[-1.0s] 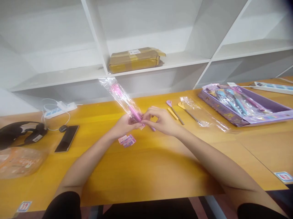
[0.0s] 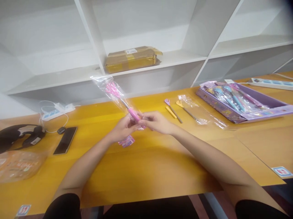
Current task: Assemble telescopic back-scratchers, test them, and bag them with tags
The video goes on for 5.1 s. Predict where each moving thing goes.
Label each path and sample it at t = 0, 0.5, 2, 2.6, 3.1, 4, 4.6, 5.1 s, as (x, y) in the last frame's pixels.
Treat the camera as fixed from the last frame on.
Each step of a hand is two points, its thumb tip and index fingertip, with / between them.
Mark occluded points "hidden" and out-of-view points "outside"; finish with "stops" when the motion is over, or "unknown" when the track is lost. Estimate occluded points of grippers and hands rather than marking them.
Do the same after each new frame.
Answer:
pink back-scratcher in clear bag: (123, 102) (123, 102) (131, 100) (132, 114) (127, 129) (128, 129) (127, 131) (126, 135)
left hand: (142, 125)/(143, 120) (142, 126)/(143, 121) (138, 121)/(136, 129) (133, 120)/(133, 119) (118, 110)/(121, 104) (114, 109)/(117, 107) (112, 112)/(113, 112) (111, 107)/(112, 106)
right hand: (137, 122)/(143, 127) (140, 119)/(145, 128) (141, 117)/(143, 125) (134, 127)/(135, 125) (130, 146)/(123, 141) (131, 148)/(121, 140) (132, 149)/(122, 141) (131, 153)/(121, 145)

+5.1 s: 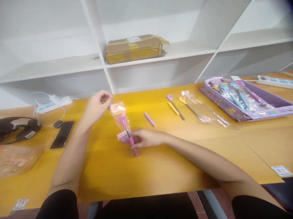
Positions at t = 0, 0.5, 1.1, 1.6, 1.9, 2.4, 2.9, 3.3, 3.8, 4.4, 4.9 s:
pink back-scratcher in clear bag: (127, 131) (124, 131) (123, 131) (125, 132) (127, 135) (133, 143) (136, 147) stops
small pink paper tag: (123, 136) (123, 136) (125, 135) (133, 135) (134, 121) (143, 107) (140, 107) (136, 115) (136, 117) (134, 120) (134, 121)
left hand: (111, 101)/(112, 100) (114, 100)/(119, 103) (114, 103)/(119, 108) (118, 103)/(123, 102) (119, 104)/(125, 101) (125, 108)/(137, 106) (124, 106)/(140, 108) (126, 107)/(141, 110) (126, 108)/(141, 110) (125, 107)/(139, 108) (125, 107)/(139, 107)
right hand: (132, 150)/(122, 141) (131, 129)/(130, 130) (128, 139)/(123, 135) (135, 138)/(135, 134) (135, 121)/(136, 119) (151, 106)/(146, 110) (146, 110)/(146, 106) (145, 114)/(138, 114) (146, 114)/(136, 116) (144, 119)/(135, 118) (143, 119)/(136, 114)

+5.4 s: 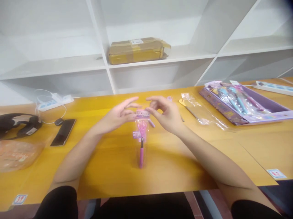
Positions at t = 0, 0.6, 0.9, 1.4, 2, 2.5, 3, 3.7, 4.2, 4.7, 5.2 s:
pink back-scratcher in clear bag: (142, 139) (142, 135) (139, 134) (138, 135) (144, 133) (146, 135) (144, 134) (142, 126) (237, 86) (250, 90) (266, 93)
small pink paper tag: (143, 114) (142, 111) (141, 112) (142, 111) (143, 108) (142, 109) (141, 109) (136, 103) (221, 71) hidden hidden
left hand: (137, 116)/(142, 100) (144, 115)/(147, 118) (142, 114)/(144, 118) (143, 115)/(145, 115) (143, 113)/(141, 114) (141, 112)/(139, 115) (140, 111)/(138, 116) (134, 105)/(133, 110) (124, 121)/(125, 121) (122, 123)/(125, 123) (124, 126)/(128, 126)
right hand: (147, 108)/(146, 102) (148, 109)/(143, 108) (148, 110)/(142, 110) (150, 115)/(142, 114) (141, 111)/(144, 111) (142, 111)/(143, 113) (144, 110)/(145, 114) (137, 142)/(139, 138) (236, 99)/(233, 102) (214, 84)/(213, 87) (171, 104)/(175, 103)

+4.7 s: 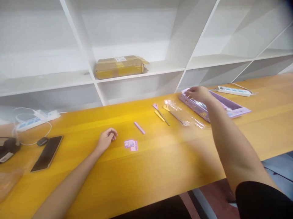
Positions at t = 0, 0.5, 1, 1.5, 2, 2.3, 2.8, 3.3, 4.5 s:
pink back-scratcher in clear bag: (206, 98) (212, 100) stops
purple handle grip: (140, 128) (140, 128) (140, 128) (127, 123) (107, 114) (108, 115) (103, 116) (101, 118) (91, 115)
telescopic metal rod with purple claw: (161, 114) (164, 114) (149, 111) (137, 118) (176, 94) (168, 86) (152, 97) (148, 102) (134, 103)
left hand: (114, 134)/(116, 135) (116, 138)/(119, 137) (117, 138)/(121, 138) (128, 127)/(127, 124) (110, 116)/(114, 110) (109, 116)/(117, 111) (106, 116)/(112, 110) (105, 119)/(111, 111) (98, 115)/(100, 112)
right hand: (188, 92)/(187, 95) (158, 112)/(161, 110) (142, 115)/(146, 116) (127, 116)/(129, 121) (157, 82)/(153, 99) (159, 82)/(155, 89) (152, 88)/(145, 97) (153, 91)/(142, 102) (152, 92)/(154, 94)

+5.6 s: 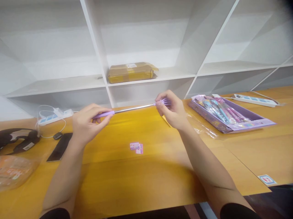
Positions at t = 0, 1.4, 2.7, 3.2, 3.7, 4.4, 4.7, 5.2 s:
purple handle grip: (104, 114) (107, 115) (109, 116) (109, 116) (111, 117) (113, 118) stops
telescopic metal rod with purple claw: (143, 107) (142, 108) (141, 110) (140, 110) (139, 111) stops
left hand: (111, 114)/(112, 113) (114, 115)/(114, 114) (116, 116)/(116, 115) (116, 116)/(116, 115) (118, 117)/(118, 116) (120, 117)/(120, 116) stops
right hand: (156, 102)/(157, 102) (156, 103)/(157, 102) (152, 104)/(151, 103) (151, 106)/(150, 104) (149, 107)/(148, 104) (148, 108)/(146, 106) (147, 109)/(146, 107) (146, 110)/(146, 108)

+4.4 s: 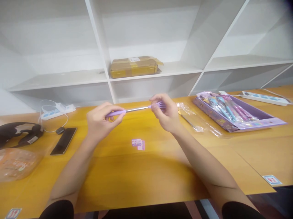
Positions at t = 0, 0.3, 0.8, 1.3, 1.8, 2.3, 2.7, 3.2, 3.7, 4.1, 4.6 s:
purple handle grip: (116, 113) (116, 113) (116, 114) (111, 113) (109, 114) (112, 117) (112, 119) (113, 117) (114, 117) (114, 115) (73, 108)
telescopic metal rod with purple claw: (143, 108) (143, 108) (143, 109) (140, 108) (139, 112) (139, 113) (138, 113) (135, 113) (135, 113) (136, 111) (143, 94)
left hand: (123, 113)/(123, 112) (124, 113)/(123, 112) (124, 114)/(123, 112) (120, 112)/(119, 111) (117, 116)/(117, 113) (120, 119)/(120, 115) (120, 119)/(121, 116) (117, 117)/(118, 118) (126, 116)/(124, 116) (126, 115)/(123, 115) (81, 106)/(79, 107)
right hand: (152, 104)/(151, 102) (152, 104)/(150, 103) (151, 105)/(150, 104) (149, 109)/(148, 103) (152, 113)/(147, 112) (149, 112)/(149, 114) (145, 110)/(147, 116) (144, 116)/(141, 109) (143, 113)/(139, 113) (144, 110)/(141, 112) (196, 85)/(193, 86)

